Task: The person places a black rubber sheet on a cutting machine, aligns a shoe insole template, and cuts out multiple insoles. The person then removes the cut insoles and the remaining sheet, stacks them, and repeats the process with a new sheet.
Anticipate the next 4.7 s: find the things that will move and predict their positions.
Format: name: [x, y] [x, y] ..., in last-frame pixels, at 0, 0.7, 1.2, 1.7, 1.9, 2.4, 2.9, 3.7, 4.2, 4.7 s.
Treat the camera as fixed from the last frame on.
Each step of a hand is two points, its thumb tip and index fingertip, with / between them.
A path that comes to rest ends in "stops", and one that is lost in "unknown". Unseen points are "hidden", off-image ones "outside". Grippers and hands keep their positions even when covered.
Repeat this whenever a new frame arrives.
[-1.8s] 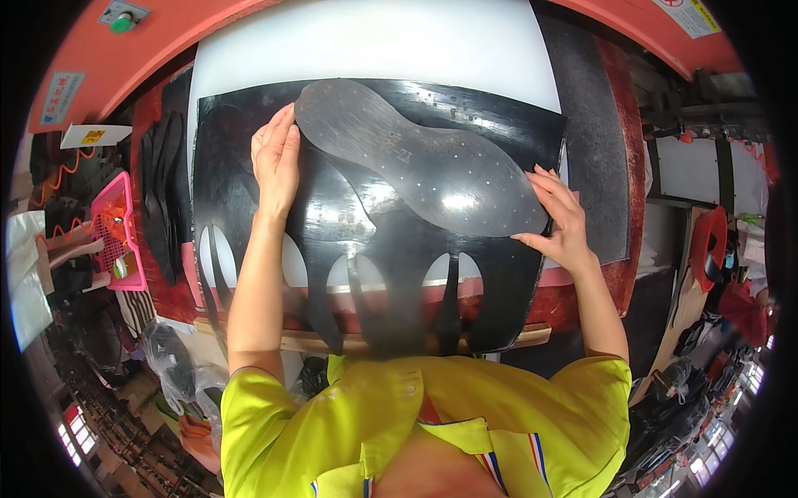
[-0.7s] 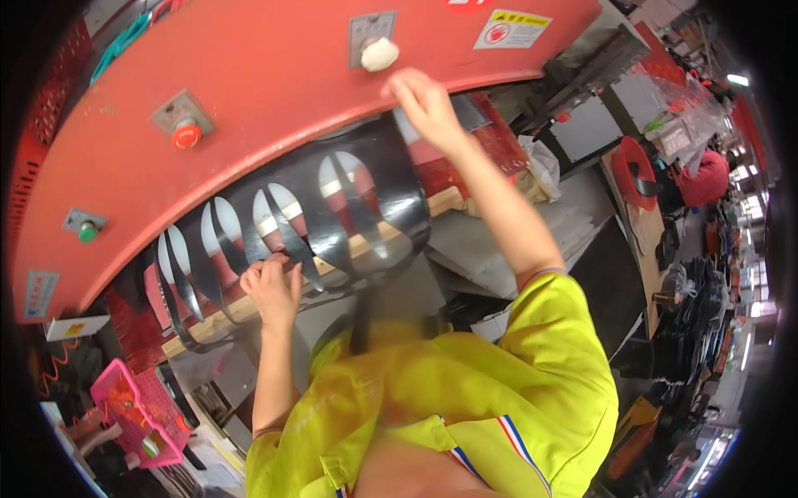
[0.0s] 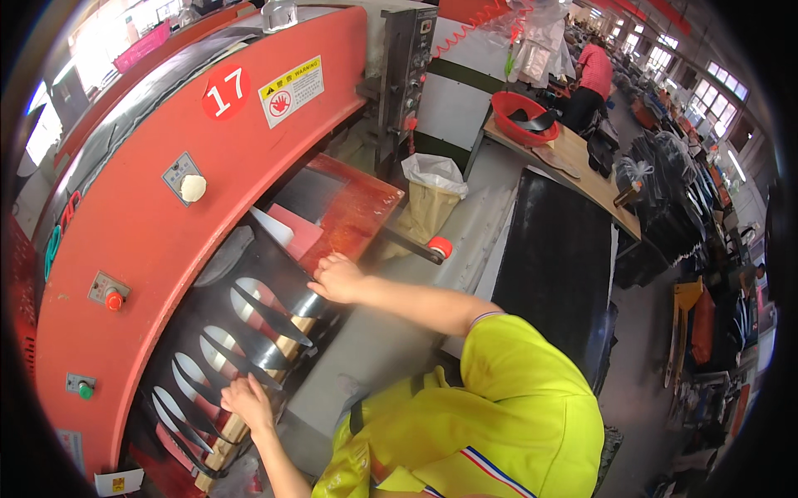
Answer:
metal insole-shaped cutting die: [224, 256] [282, 362] [294, 327] [313, 266] [366, 234] [387, 228] stops
black rubber sheet with many cutouts: [234, 330] [334, 437] [334, 437] [334, 437] [334, 437] [334, 437] [315, 467] [319, 483] [321, 495] [321, 468]
red sliding press table with white cutting board: [249, 317] [312, 383] stops
black rubber insole: hidden hidden [282, 353] [292, 377] [253, 454] [218, 465] outside hidden hidden hidden
black rubber insole: [272, 437] [272, 437] [272, 437] [272, 437] [272, 437] [272, 437] [272, 437] [287, 466] outside hidden
left hand: [251, 378]/[250, 384] [327, 401]/[316, 401] [403, 349]/[375, 363] [352, 423]/[357, 432] [318, 488]/[321, 490] outside unknown
right hand: [311, 288]/[322, 280] [342, 370]/[289, 356] [307, 348]/[276, 330] [340, 293]/[309, 261] [375, 259]/[361, 226] [313, 386]/[293, 363] [312, 433]/[307, 429] [326, 445]/[323, 441] [356, 421]/[348, 415] [385, 403]/[375, 401]

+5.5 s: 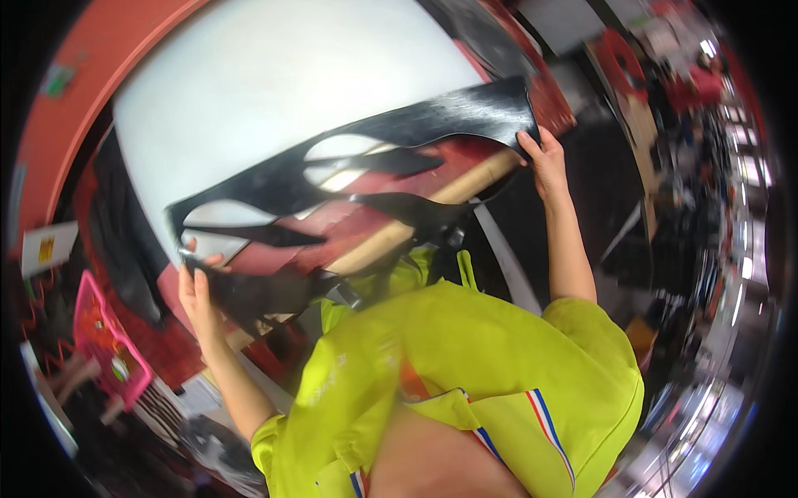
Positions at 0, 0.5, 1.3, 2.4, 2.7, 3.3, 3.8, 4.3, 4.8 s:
black rubber sheet with many cutouts: [362, 193] [498, 362] [563, 447] [505, 434] [497, 421] [519, 397] stops
glossy black rubber sheet: [574, 212] [574, 212] [574, 212] [574, 212] [574, 212] [574, 212] [580, 211] [552, 221] [569, 257]
left hand: [190, 269]/[188, 249] [266, 314]/[290, 312] [697, 380]/[690, 378] [525, 364]/[524, 370] [506, 351]/[506, 356] [521, 311]/[530, 307] [548, 294]/[554, 296] [478, 221]/[454, 208] [591, 251]/[588, 245]
right hand: [518, 139]/[516, 133] [537, 360]/[541, 355] outside [417, 444]/[426, 446] [406, 428]/[415, 427] [470, 398]/[465, 397] [580, 298]/[564, 293] [546, 320]/[542, 317] [609, 331]/[615, 322]

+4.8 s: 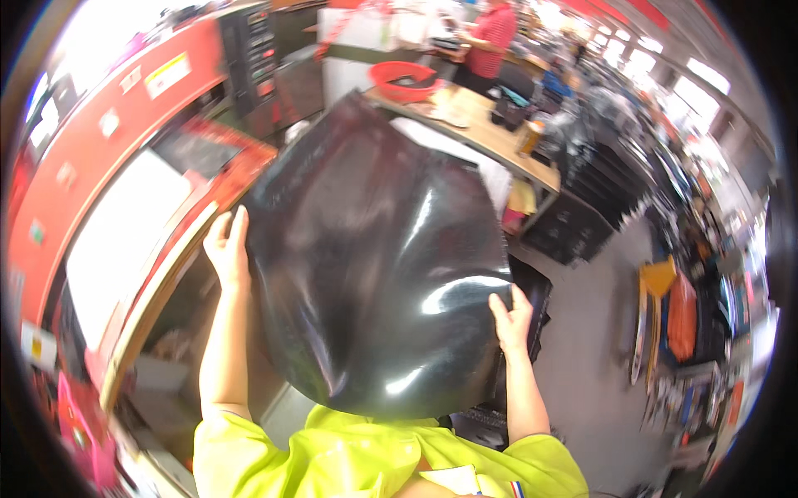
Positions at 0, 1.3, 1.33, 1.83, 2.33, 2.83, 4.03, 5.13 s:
metal insole-shaped cutting die: [199, 152] [199, 152] [199, 152] [199, 152] [202, 158] [175, 150] [92, 280] hidden
glossy black rubber sheet: [374, 261] [126, 244] [125, 245] [124, 246] [131, 243] stops
red sliding press table with white cutting board: [143, 243] [143, 243] [143, 243] [143, 243] [143, 243] [143, 243] [143, 243] [101, 250]
left hand: [245, 218]/[244, 216] [118, 322]/[101, 311] [117, 320]/[99, 308] [115, 327]/[98, 319] [113, 331]/[96, 322] [115, 321]/[97, 315] [113, 314]/[97, 313] [54, 230]/[39, 229]
right hand: [490, 297]/[494, 281] [175, 221]/[172, 203] [173, 219]/[170, 202] [164, 222]/[159, 204] [219, 185]/[210, 153] [171, 159]/[177, 145] [98, 309]/[87, 280] [111, 247]/[113, 241]

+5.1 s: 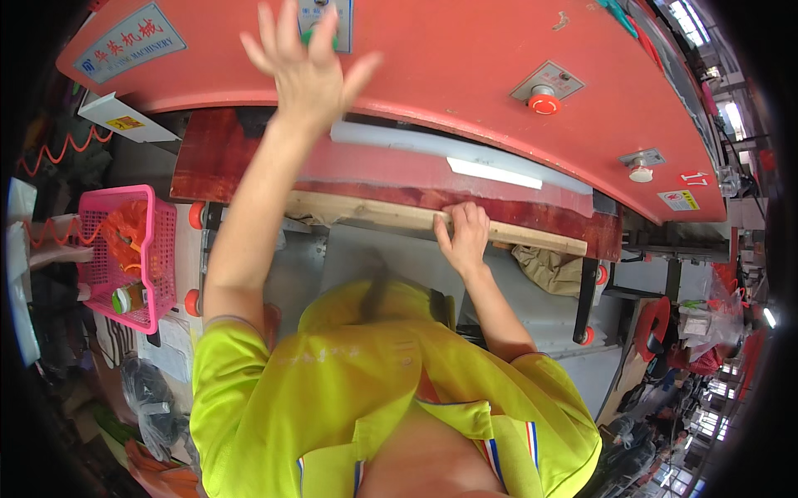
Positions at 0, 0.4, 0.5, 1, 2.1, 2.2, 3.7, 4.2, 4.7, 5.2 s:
metal insole-shaped cutting die: hidden hidden hidden [378, 168] [441, 253] [442, 242] [462, 161] [440, 237] [467, 276] [503, 244]
red sliding press table with white cutting board: [411, 174] [412, 166] [411, 170] [384, 325] [384, 325] [384, 325] [444, 227] [414, 330] stops
left hand: [383, 68]/[347, 21] [417, 207]/[408, 188] [416, 217]/[406, 198] [344, 221]/[339, 200] [349, 325]/[335, 337] [350, 318]/[335, 330] [433, 279]/[418, 277] [414, 285]/[403, 271] [442, 313]/[434, 313] [423, 286]/[411, 297]
right hand: [438, 219]/[448, 214] [440, 201]/[450, 198] [438, 210]/[448, 207] [356, 221]/[393, 169] [424, 302]/[442, 255] [422, 296]/[440, 248] [475, 274]/[485, 277] [418, 288]/[445, 230] [463, 324]/[476, 263] [487, 289]/[510, 244]

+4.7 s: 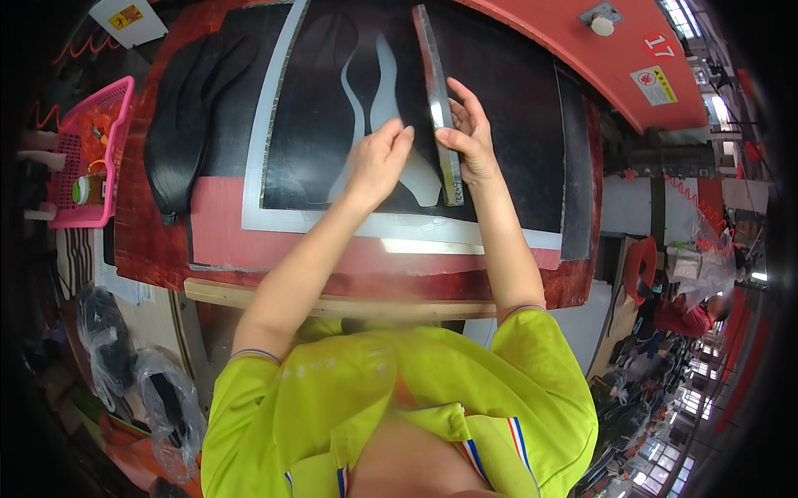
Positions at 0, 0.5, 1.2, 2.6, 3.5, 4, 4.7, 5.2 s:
metal insole-shaped cutting die: [438, 106] [475, 98] [496, 32] [505, 124] [536, 108] [534, 99] stops
red sliding press table with white cutting board: [374, 162] [374, 162] [426, 63] [398, 160] [398, 160] [427, 136] [440, 67] [451, 103]
black rubber insole: [401, 106] [443, 197] stops
left hand: [413, 136]/[403, 147] [391, 117]/[377, 128] [437, 107]/[431, 103] [489, 135]/[481, 138] [473, 200]/[456, 193] [475, 145]/[466, 142] [465, 103]/[456, 88] [458, 152]/[448, 135]
right hand: [437, 134]/[445, 84] [462, 137]/[482, 89] [576, 45]/[562, 52] [504, 147]/[507, 104] [534, 131]/[540, 99] [561, 96]/[573, 83] [514, 95]/[514, 102] [501, 145]/[506, 151]

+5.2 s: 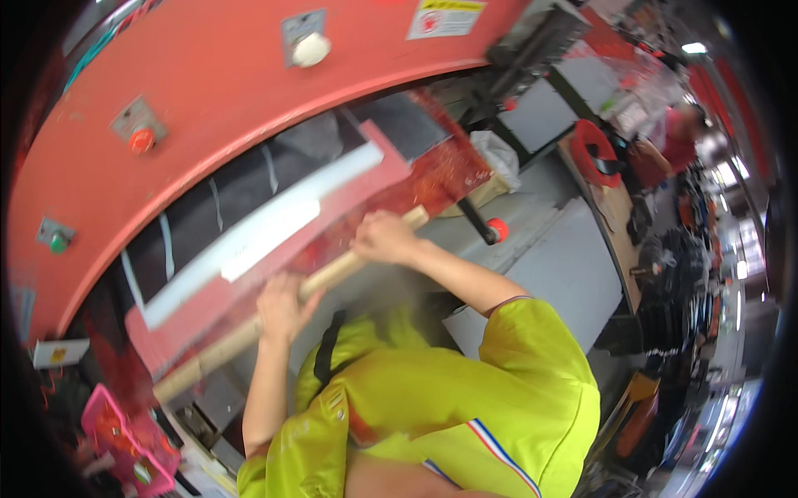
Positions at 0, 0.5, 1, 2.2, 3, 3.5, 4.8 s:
metal insole-shaped cutting die: [312, 137] [331, 187] [417, 264] [392, 215] [384, 223] stops
glossy black rubber sheet: [243, 187] [273, 257] [290, 293] stops
red sliding press table with white cutting board: [287, 243] [299, 305] stops
black rubber insole: hidden hidden hidden [331, 326] [351, 335] [256, 349] hidden
black rubber insole: [247, 187] [247, 187] [247, 187] [247, 187] [247, 187] [248, 294] hidden
left hand: [320, 291]/[302, 284] [337, 347]/[322, 306] [387, 408]/[370, 383] [375, 395]/[368, 396] [360, 396]/[350, 374] [260, 365]/[241, 357] [334, 409]/[342, 398]
right hand: [352, 240]/[363, 237] [350, 250]/[345, 193] [431, 302]/[409, 248] [399, 244]/[387, 194] [407, 380]/[400, 372] [359, 320]/[344, 283] [317, 355]/[299, 343]

